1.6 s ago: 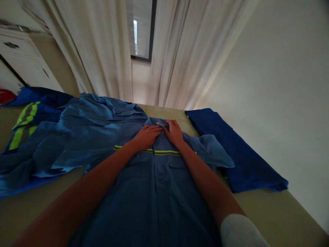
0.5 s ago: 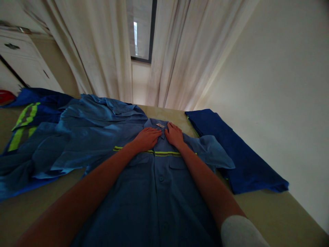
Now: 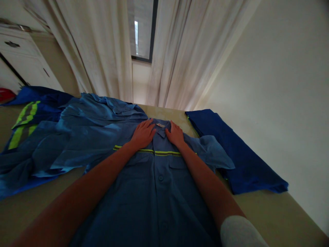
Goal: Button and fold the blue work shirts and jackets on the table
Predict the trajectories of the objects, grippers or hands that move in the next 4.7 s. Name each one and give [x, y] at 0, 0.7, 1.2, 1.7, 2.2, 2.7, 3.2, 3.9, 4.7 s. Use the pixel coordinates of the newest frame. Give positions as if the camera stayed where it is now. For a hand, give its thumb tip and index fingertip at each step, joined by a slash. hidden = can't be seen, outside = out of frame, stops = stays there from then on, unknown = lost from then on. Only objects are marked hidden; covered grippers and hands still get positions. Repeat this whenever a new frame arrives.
light blue work shirt: [157, 177] [157, 176] [156, 180] [156, 185] [156, 187] [149, 194] [149, 199] [150, 198] [152, 197]
left hand: [154, 130]/[155, 125] [146, 125]/[147, 121] [142, 136]/[150, 131] [141, 147]/[145, 142] [140, 139]/[140, 136] [86, 141]/[71, 134] [91, 133]/[79, 134] [110, 178]/[116, 164] [134, 140]/[135, 136]
right hand: [166, 129]/[170, 121] [166, 130]/[168, 127] [179, 142]/[176, 135] [178, 138]/[176, 135] [154, 150]/[154, 140] [130, 159]/[126, 145] [130, 159]/[126, 147] [140, 143]/[139, 136] [139, 145]/[147, 151]

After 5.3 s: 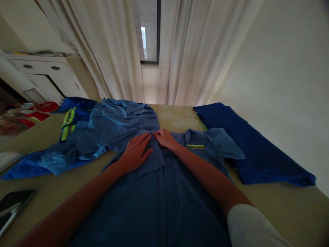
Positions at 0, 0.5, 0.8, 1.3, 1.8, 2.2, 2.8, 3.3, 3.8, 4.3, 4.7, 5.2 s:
light blue work shirt: [163, 184] [163, 186] [162, 185] [162, 186] [164, 198] [168, 197] [168, 188] [164, 193] [164, 196] [167, 204] stops
left hand: [151, 150]/[153, 137] [138, 169]/[144, 158] [126, 177]/[131, 157] [128, 170]/[133, 164] [130, 169]/[134, 163] [181, 146]/[182, 142] [206, 139]/[203, 136] [208, 138]/[208, 138] [215, 148]/[214, 144] [201, 136]/[201, 136] [204, 128]/[203, 137] [188, 144]/[187, 139]
right hand: [153, 133]/[157, 140] [150, 135]/[155, 141] [148, 135]/[149, 136] [152, 132]/[153, 138] [230, 137]/[237, 135] [226, 146]/[223, 145] [241, 144]/[238, 136] [242, 145]/[236, 136] [235, 145]/[239, 140] [220, 156]/[203, 148] [214, 162]/[217, 143] [219, 164]/[213, 149]

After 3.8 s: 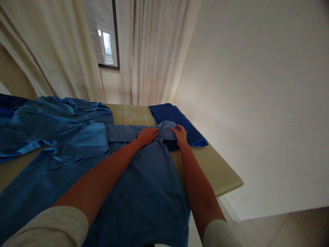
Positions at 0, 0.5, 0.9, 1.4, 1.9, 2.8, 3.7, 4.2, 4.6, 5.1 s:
light blue work shirt: [116, 180] [116, 182] [116, 178] [116, 181] [114, 181] [115, 179] [100, 188] [92, 220] [95, 151] [101, 154]
left hand: [158, 132]/[159, 130] [148, 125]/[150, 125] [149, 117]/[150, 125] [137, 130]/[138, 128] [126, 128]/[126, 125] [92, 127]/[91, 129] outside outside [11, 121]/[21, 117] [18, 180]/[12, 186]
right hand: [171, 128]/[176, 125] [157, 134]/[145, 129] [153, 138]/[154, 124] [159, 141]/[155, 132] [157, 144]/[152, 142] [143, 125]/[146, 123] [178, 194]/[181, 180] [202, 216]/[194, 205] [172, 110]/[169, 117] [161, 155]/[165, 149]

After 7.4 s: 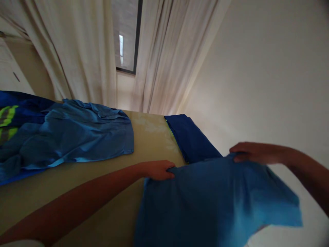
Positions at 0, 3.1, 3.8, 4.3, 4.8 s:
light blue work shirt: [211, 199] [200, 145] stops
light blue work shirt: [80, 134] [80, 134] [80, 134] [83, 133] [100, 150]
right hand: [232, 149]/[233, 147] [153, 137]/[151, 134] [153, 137]/[152, 134] [153, 137]/[151, 134] [157, 128]/[155, 127]

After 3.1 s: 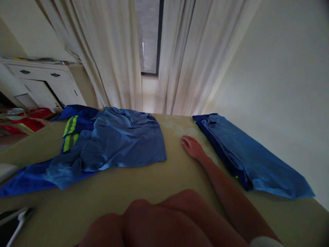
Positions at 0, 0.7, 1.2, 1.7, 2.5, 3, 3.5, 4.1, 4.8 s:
light blue work shirt: [118, 139] [118, 139] [121, 139] [138, 159] [174, 150] [233, 179] [243, 181] [229, 184] [176, 144]
dark blue jacket with reflective stripes: [75, 128] [75, 128] [75, 128] [75, 128] [75, 128] [106, 141] [86, 135] [82, 143] [82, 143]
right hand: [183, 142]/[181, 138] [183, 142]/[181, 138] [183, 142]/[181, 138] [188, 132]/[185, 130] [250, 114]/[242, 113] outside/[309, 103] outside/[317, 101] [299, 109]/[282, 106] [218, 131]/[215, 129]

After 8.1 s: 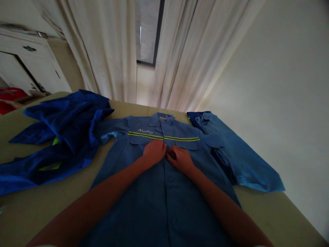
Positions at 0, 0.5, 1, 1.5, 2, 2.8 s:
light blue work shirt: [164, 175] [166, 172] [166, 173] [166, 173] [166, 174] [165, 185]
left hand: [166, 145]/[163, 149] [166, 143]/[164, 147] [166, 149]/[167, 148] [166, 147]/[166, 146] [168, 151]/[169, 151] [172, 163]/[167, 168]
right hand: [168, 155]/[170, 154] [169, 156]/[168, 154] [169, 156]/[169, 155] [170, 153]/[170, 153] [173, 149]/[174, 147] [171, 179]/[171, 175]

